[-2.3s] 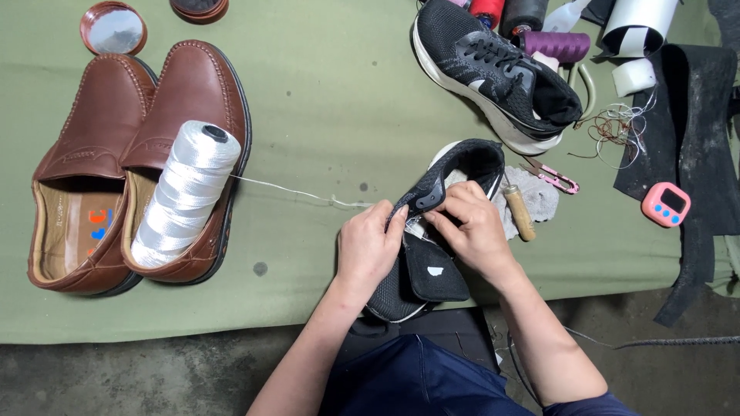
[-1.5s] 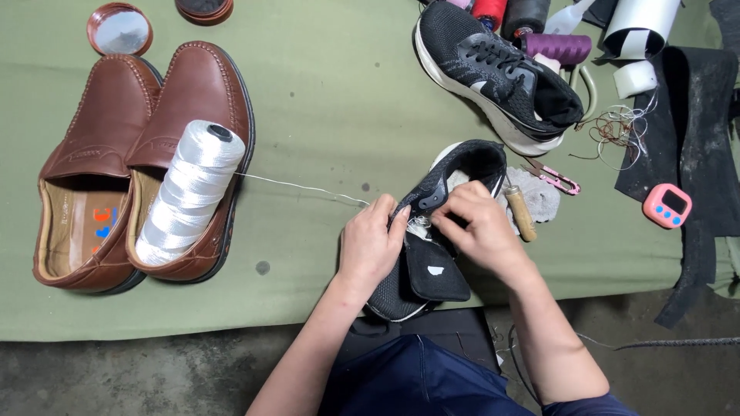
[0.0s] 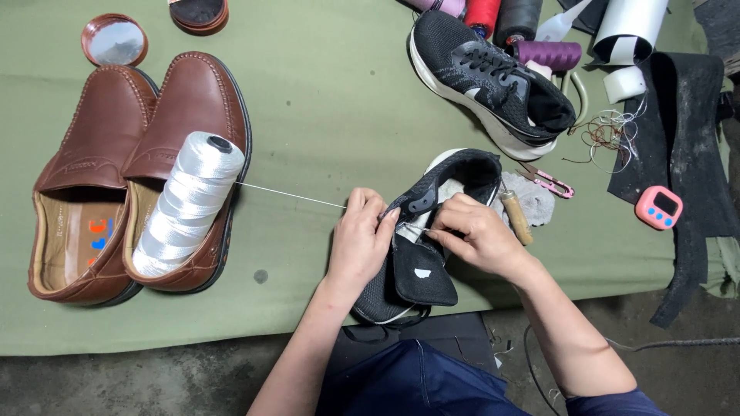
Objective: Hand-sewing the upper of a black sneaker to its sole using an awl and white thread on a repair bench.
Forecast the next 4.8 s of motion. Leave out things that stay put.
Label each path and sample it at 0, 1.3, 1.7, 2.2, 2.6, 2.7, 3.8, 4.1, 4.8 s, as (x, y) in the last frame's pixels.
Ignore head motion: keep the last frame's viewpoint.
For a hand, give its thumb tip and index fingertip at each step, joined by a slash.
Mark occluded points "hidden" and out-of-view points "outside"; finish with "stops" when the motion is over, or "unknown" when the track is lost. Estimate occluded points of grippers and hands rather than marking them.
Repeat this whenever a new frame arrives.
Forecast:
white thread strand from spool: (312, 200) (308, 202) (309, 202) (310, 203) (310, 204) (310, 203) (322, 222) (321, 221) (317, 219)
left hand: (395, 210)/(381, 220) (396, 212)/(381, 222) (392, 209)/(377, 221) (393, 210)/(378, 222) (393, 210)/(377, 223) (393, 210)/(378, 222) (337, 218)/(332, 207) (336, 216)/(332, 206) (363, 217)/(354, 208)
right hand: (428, 234)/(439, 238) (433, 212)/(444, 218) (496, 203)/(498, 192) (443, 223)/(441, 231) (466, 200)/(460, 220) (464, 196)/(460, 212) (440, 211)/(430, 209) (429, 227)/(431, 220) (440, 210)/(445, 227)

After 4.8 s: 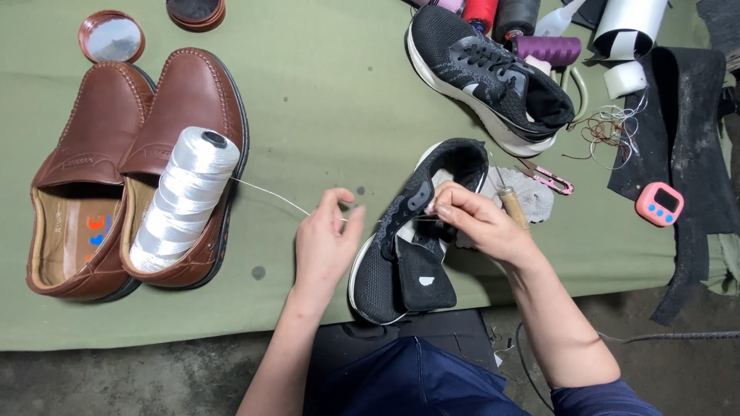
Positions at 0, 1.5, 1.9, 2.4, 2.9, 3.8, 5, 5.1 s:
white thread strand from spool: (314, 215) (310, 202) (309, 202) (309, 203) (309, 201) (320, 208) (312, 193) (313, 193)
left hand: (361, 214)/(352, 204) (389, 220)/(367, 227) (390, 222)/(368, 227) (392, 223)/(367, 227) (392, 223)/(368, 227) (311, 186)/(323, 201) (406, 218)/(407, 216) (412, 220)/(414, 217)
right hand: (437, 206)/(443, 223) (454, 205)/(458, 179) (450, 216)/(450, 210) (445, 221)/(440, 209) (437, 213)/(432, 208) (443, 221)/(445, 226) (448, 206)/(449, 213) (445, 206)/(448, 214)

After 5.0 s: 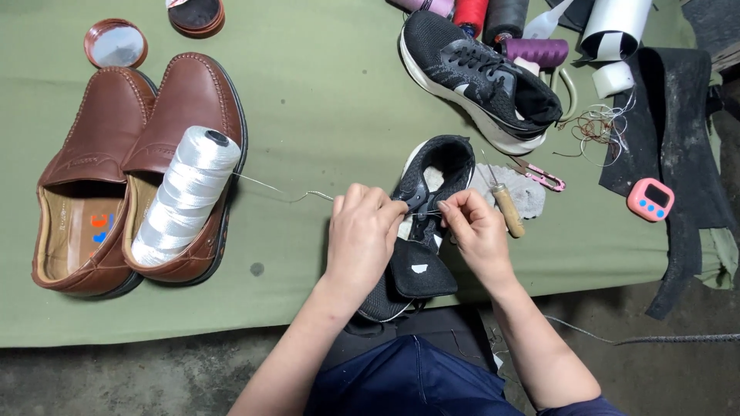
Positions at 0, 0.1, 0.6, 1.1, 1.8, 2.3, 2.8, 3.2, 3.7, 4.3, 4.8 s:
black sneaker with tongue folded out: (417, 229) (417, 229) (409, 228) (411, 228) (413, 230) (413, 230) (413, 230) (413, 230) (413, 230) (428, 235) (440, 237)
white thread strand from spool: (310, 193) (310, 193) (309, 193) (309, 208) (310, 208) (308, 209) (310, 211) (307, 205) (321, 207) (323, 213) (315, 222)
left hand: (401, 216)/(402, 214) (407, 218)/(409, 215) (385, 219)/(402, 212) (396, 219)/(408, 213) (410, 230)/(418, 226) (407, 221)/(404, 217) (370, 216)/(377, 189) (367, 220)/(370, 223) (324, 208)/(325, 211) (287, 177)/(286, 185) (278, 180)/(290, 197)
right hand: (442, 204)/(443, 212) (440, 204)/(443, 212) (427, 241)/(434, 249) (435, 235)/(431, 224) (431, 219)/(434, 198) (434, 214)/(437, 194) (439, 209)/(420, 225) (451, 203)/(449, 235) (449, 201)/(453, 234) (453, 211)/(464, 245) (468, 219)/(474, 252)

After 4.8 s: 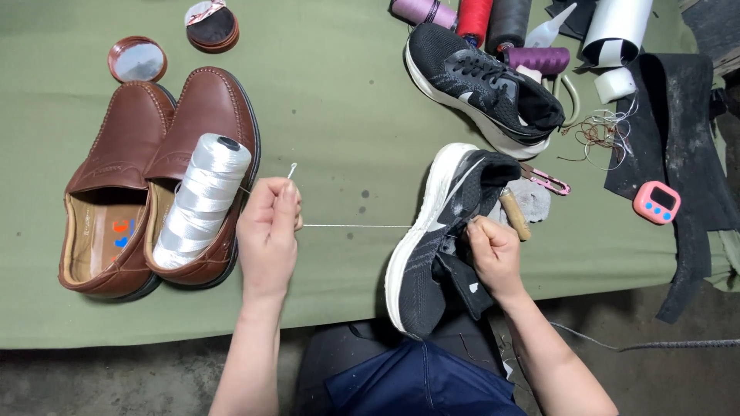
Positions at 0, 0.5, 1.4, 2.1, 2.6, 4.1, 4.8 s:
black sneaker with tongue folded out: (445, 239) (427, 237) (418, 238) (412, 234) (401, 230) (410, 235) (410, 235)
pink thread snips: (545, 180) (545, 180) (545, 180) (545, 180) (545, 180) (545, 183) (415, 209)
white thread strand from spool: (324, 225) (330, 224) (304, 215) (312, 185) (307, 206) (303, 204) (293, 197)
left hand: (289, 184)/(300, 200) (283, 204)/(275, 181) (390, 219)/(380, 238) (392, 220)/(359, 177) (370, 229)/(375, 219) (366, 242)/(370, 235) (358, 224)/(362, 224)
right hand: (472, 222)/(479, 254) (466, 215)/(470, 247) (419, 228)/(416, 231) (413, 228)/(411, 227) (434, 219)/(430, 223) (549, 197)/(551, 177) (417, 218)/(409, 194)

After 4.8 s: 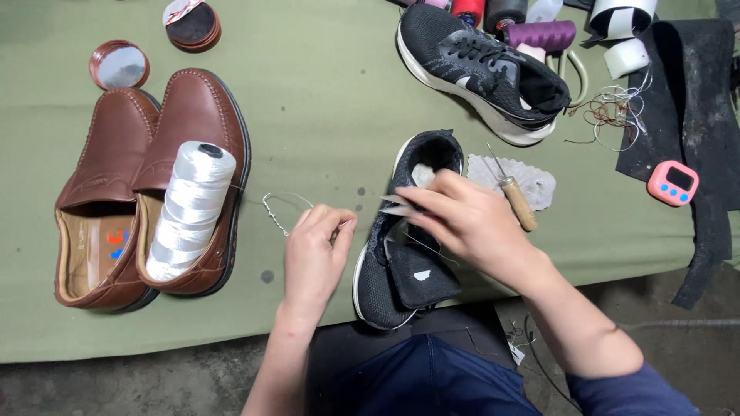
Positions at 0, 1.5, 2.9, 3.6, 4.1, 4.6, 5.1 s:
black sneaker with tongue folded out: (406, 231) (427, 236) (404, 229) (405, 227) (413, 232) stops
pink thread snips: (407, 208) (408, 212) (406, 221) (401, 222) (425, 216) (567, 168) (588, 174)
short piece of white thread: hidden (439, 249) (413, 244) (405, 239) (383, 224) (416, 241) (554, 149)
left hand: (352, 224)/(355, 223) (342, 202)/(347, 206) (383, 238)/(384, 238) (381, 235)/(383, 231) (366, 222)/(372, 221) (413, 244)/(390, 250) (491, 201)/(498, 171)
right hand: (410, 216)/(400, 192) (412, 215)/(405, 208) (411, 226)/(413, 218) (401, 227)/(401, 220) (430, 225)/(427, 212) (568, 175)/(582, 158) (565, 133)/(551, 136)

